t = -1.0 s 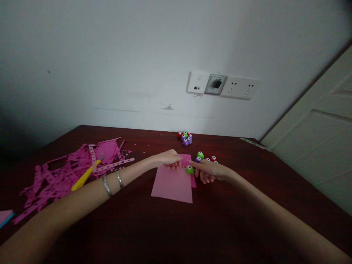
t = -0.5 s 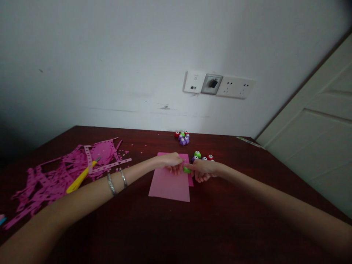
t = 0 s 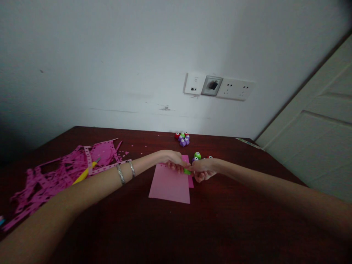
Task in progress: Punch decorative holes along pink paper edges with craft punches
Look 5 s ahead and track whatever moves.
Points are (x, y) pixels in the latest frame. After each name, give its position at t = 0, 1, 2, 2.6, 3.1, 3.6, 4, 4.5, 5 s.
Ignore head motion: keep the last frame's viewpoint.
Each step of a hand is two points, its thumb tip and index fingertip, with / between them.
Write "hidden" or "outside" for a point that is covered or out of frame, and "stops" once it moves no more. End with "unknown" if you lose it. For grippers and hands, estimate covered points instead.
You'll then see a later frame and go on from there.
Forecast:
green craft punch: (188, 172) (188, 171) (188, 172) (198, 166) (202, 163) (194, 166) (190, 161) (190, 159) (201, 156)
left hand: (193, 169)/(182, 174) (190, 167)/(178, 167) (186, 192)/(181, 170) unknown
right hand: (184, 169)/(195, 176) (184, 168)/(193, 178) (189, 174)/(187, 170) (197, 168)/(196, 165) (203, 165)/(202, 160) (193, 169)/(195, 175) (196, 166)/(191, 160) (192, 162)/(190, 156) (203, 160)/(201, 153)

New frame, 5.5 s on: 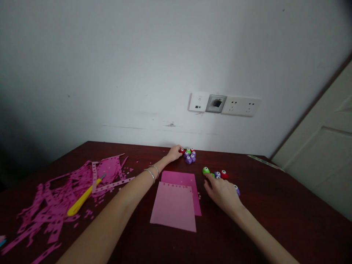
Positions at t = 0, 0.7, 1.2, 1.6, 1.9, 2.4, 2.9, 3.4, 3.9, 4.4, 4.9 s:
red craft punch: (181, 152) (188, 178) (193, 192) (199, 192) (199, 193) stops
left hand: (181, 154)/(183, 151) (184, 179)/(192, 162) (190, 193)/(198, 177) (179, 189)/(181, 185) (176, 193)/(176, 187) (177, 188)/(180, 185) (179, 183)/(180, 184) stops
right hand: (207, 181)/(206, 176) (207, 186)/(202, 179) (198, 195)/(193, 188) (202, 195)/(200, 190) (201, 197)/(200, 191) stops

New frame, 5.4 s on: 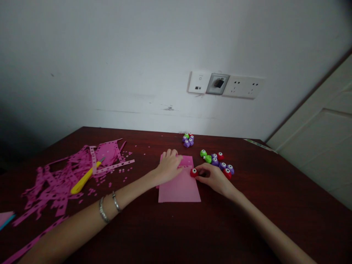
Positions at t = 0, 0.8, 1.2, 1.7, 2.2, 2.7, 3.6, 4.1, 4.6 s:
left hand: (184, 168)/(182, 160) (192, 193)/(185, 168) (187, 160)/(182, 165) (191, 164)/(186, 176) (195, 164)/(188, 176) (200, 169)/(188, 178) (199, 169)/(188, 180) (198, 172)/(187, 180) (191, 171)/(184, 164)
right hand: (197, 177)/(194, 172) (197, 177)/(194, 170) (199, 165)/(205, 177) (192, 167)/(203, 182) (190, 168)/(203, 181) (190, 171)/(199, 182) (190, 172)/(200, 180) (190, 173)/(200, 181) (191, 170)/(203, 179)

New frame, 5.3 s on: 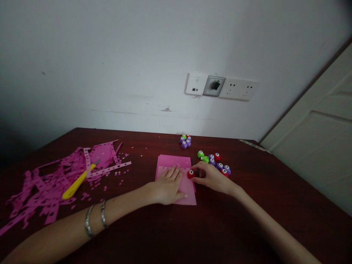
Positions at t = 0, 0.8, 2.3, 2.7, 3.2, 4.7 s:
red craft punch: (191, 175) (192, 174) (202, 172) (206, 175) hidden hidden
right hand: (193, 179)/(191, 172) (194, 178)/(193, 174) (206, 175)/(203, 171) (200, 181)/(201, 183) (200, 173)/(199, 174) (194, 169)/(195, 174)

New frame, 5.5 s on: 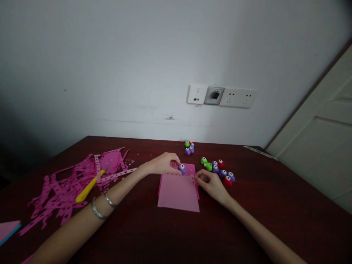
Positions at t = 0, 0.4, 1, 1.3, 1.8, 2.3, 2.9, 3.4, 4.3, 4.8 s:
purple craft punch: (182, 169) (189, 178) (197, 179) (202, 182) (202, 182) (201, 181) (200, 181) stops
left hand: (181, 174)/(180, 168) (187, 183)/(187, 177) (183, 175)/(181, 171) (176, 177)/(173, 172) (175, 177)/(173, 175) (174, 173)/(174, 174) stops
right hand: (196, 177)/(195, 180) (193, 182)/(190, 177) (200, 184)/(198, 180) (204, 186)/(203, 184) (204, 186)/(203, 183) (203, 185)/(203, 183) (203, 185)/(200, 181) stops

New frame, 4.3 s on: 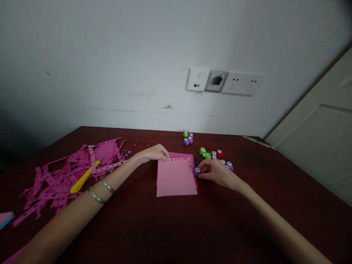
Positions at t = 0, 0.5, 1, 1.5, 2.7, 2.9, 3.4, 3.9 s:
left hand: (170, 161)/(171, 162) (170, 161)/(171, 162) (169, 161)/(170, 162) (171, 163)/(172, 163) (185, 172)/(179, 171) (187, 166)/(181, 171) (191, 164)/(185, 173) (197, 161)/(187, 174)
right hand: (199, 176)/(198, 171) (199, 176)/(196, 172) (199, 175)/(196, 171) (197, 176)/(195, 171) (196, 169)/(200, 174) (195, 164)/(202, 179) (191, 166)/(204, 183) (189, 168)/(203, 183)

